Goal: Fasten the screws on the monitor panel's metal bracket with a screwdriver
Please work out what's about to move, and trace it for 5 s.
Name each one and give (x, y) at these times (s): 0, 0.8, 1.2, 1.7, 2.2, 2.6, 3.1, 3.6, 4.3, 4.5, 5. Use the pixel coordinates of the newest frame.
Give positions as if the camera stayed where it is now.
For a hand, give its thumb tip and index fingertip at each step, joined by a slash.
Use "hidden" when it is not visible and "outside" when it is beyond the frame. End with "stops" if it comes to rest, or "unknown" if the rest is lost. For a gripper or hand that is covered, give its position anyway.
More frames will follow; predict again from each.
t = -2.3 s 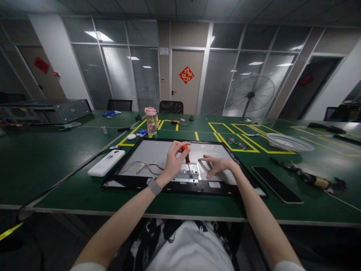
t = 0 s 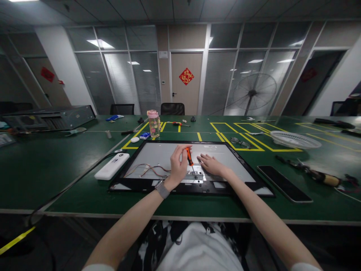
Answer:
left hand: (186, 149)/(193, 147) (188, 150)/(194, 146) (189, 149)/(194, 146) (194, 152)/(196, 147) (191, 152)/(195, 147) (191, 152)/(194, 147) (189, 151)/(193, 145) (190, 153)/(195, 147) (190, 154)/(193, 146) (193, 155)/(196, 148) (195, 155)/(197, 148)

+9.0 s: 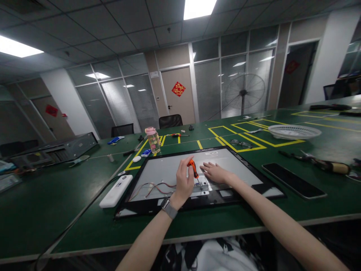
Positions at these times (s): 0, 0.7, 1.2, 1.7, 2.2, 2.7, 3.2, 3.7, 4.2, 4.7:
left hand: (191, 166)/(194, 158) (193, 164)/(195, 158) (194, 164)/(195, 158) (191, 164)/(194, 157) (189, 163)/(193, 154) (191, 163)/(193, 153) (198, 158)/(204, 153) (190, 156)/(193, 153) (193, 158)/(194, 155) (194, 159)/(194, 154)
right hand: (204, 173)/(200, 167) (204, 172)/(198, 168) (199, 172)/(194, 172) (198, 178)/(194, 171) (198, 174)/(195, 171) stops

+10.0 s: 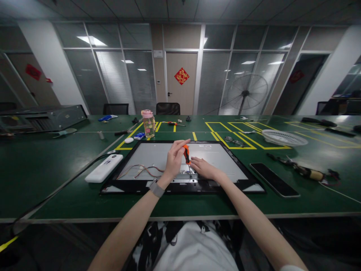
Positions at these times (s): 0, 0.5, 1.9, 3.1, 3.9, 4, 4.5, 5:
left hand: (184, 146)/(191, 142) (182, 146)/(190, 139) (194, 153)/(196, 146) (223, 219)/(216, 215) (206, 163)/(214, 159) (196, 147)/(204, 139) (192, 148)/(197, 143) (190, 146)/(194, 143)
right hand: (190, 164)/(187, 164) (190, 165)/(187, 164) (196, 155)/(190, 152) (195, 153)/(193, 144) unknown

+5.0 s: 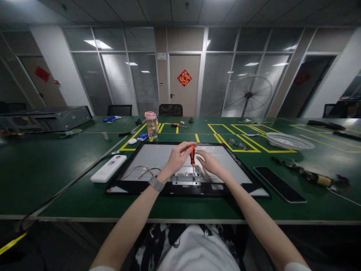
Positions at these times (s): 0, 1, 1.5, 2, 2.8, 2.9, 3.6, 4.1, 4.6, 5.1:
right hand: (196, 157)/(192, 154) (196, 163)/(191, 160) (196, 164)/(191, 161) (193, 167)/(191, 161) stops

